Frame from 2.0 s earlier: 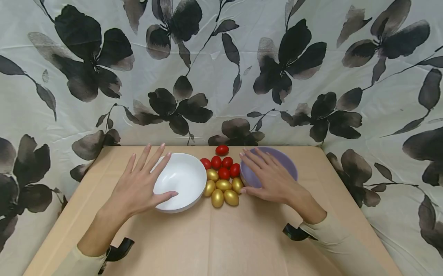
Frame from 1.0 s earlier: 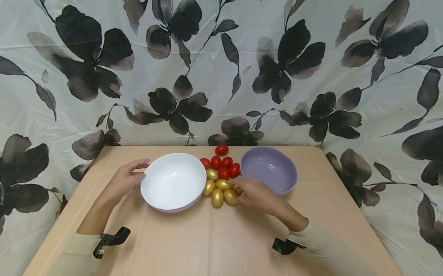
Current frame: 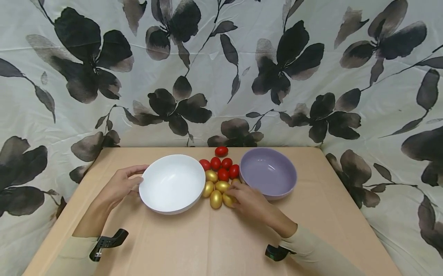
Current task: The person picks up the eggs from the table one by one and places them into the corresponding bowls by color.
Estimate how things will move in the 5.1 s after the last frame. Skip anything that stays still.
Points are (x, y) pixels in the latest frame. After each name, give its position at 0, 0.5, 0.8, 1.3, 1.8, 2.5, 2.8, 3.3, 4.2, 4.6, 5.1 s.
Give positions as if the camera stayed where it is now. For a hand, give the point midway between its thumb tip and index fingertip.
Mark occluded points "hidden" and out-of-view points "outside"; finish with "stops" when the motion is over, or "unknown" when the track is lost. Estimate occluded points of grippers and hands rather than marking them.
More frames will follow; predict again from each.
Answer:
golden egg: (228, 200) (227, 202) (227, 202) (228, 201) (228, 199) (227, 192) (225, 188) (223, 183) (214, 174) (207, 172) (199, 173)
right hand: (227, 203) (225, 205) (224, 205) (226, 203) (225, 202) (224, 193) (223, 189) (220, 184) (211, 175) (203, 174) (196, 175)

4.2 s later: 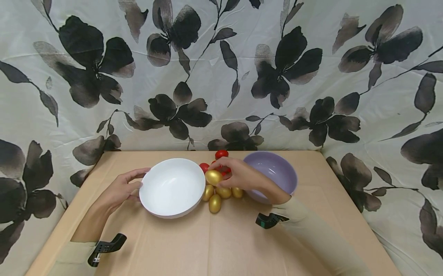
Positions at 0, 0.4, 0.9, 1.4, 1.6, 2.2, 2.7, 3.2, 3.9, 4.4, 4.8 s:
golden egg: (214, 177) (207, 176) (199, 176) (192, 178) (188, 179) (181, 187) (179, 194) (178, 198) (178, 200) (181, 187) (181, 187)
right hand: (211, 179) (203, 177) (196, 179) (187, 180) (184, 181) (177, 189) (174, 196) (174, 202) (176, 198) (185, 191) (196, 188)

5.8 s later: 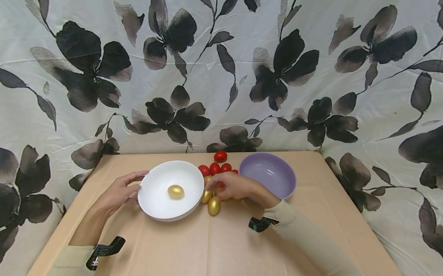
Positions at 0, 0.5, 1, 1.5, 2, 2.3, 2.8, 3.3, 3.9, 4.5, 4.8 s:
right hand: (210, 196) (210, 204) (210, 206) (213, 207) (216, 211) (217, 212) (217, 214) (217, 214) (216, 214) (216, 210) (215, 205)

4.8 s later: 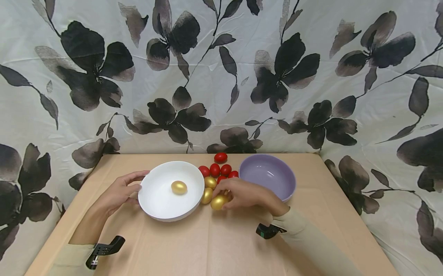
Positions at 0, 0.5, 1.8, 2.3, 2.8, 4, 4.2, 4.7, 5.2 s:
golden egg: (219, 202) (218, 195) (205, 182) (199, 182) (193, 185) (183, 195) (183, 196) (181, 204) (179, 200)
right hand: (216, 205) (213, 199) (201, 184) (195, 184) (189, 188) (180, 198) (179, 199) (178, 201) (183, 192)

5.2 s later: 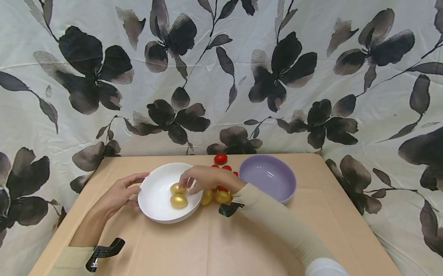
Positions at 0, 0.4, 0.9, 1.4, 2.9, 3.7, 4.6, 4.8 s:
right hand: (183, 193) (193, 187) (203, 186) (212, 190) (216, 197) stops

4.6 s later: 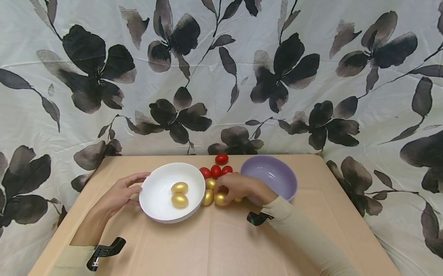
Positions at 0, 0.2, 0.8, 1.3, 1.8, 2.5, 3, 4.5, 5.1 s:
golden egg: (221, 199) (221, 197) (221, 190) (220, 186) (218, 182) (214, 178) (210, 178) (195, 182) (189, 184)
right hand: (217, 199) (217, 198) (217, 193) (215, 188) (213, 183) (209, 179) (206, 178) (190, 184) (185, 186)

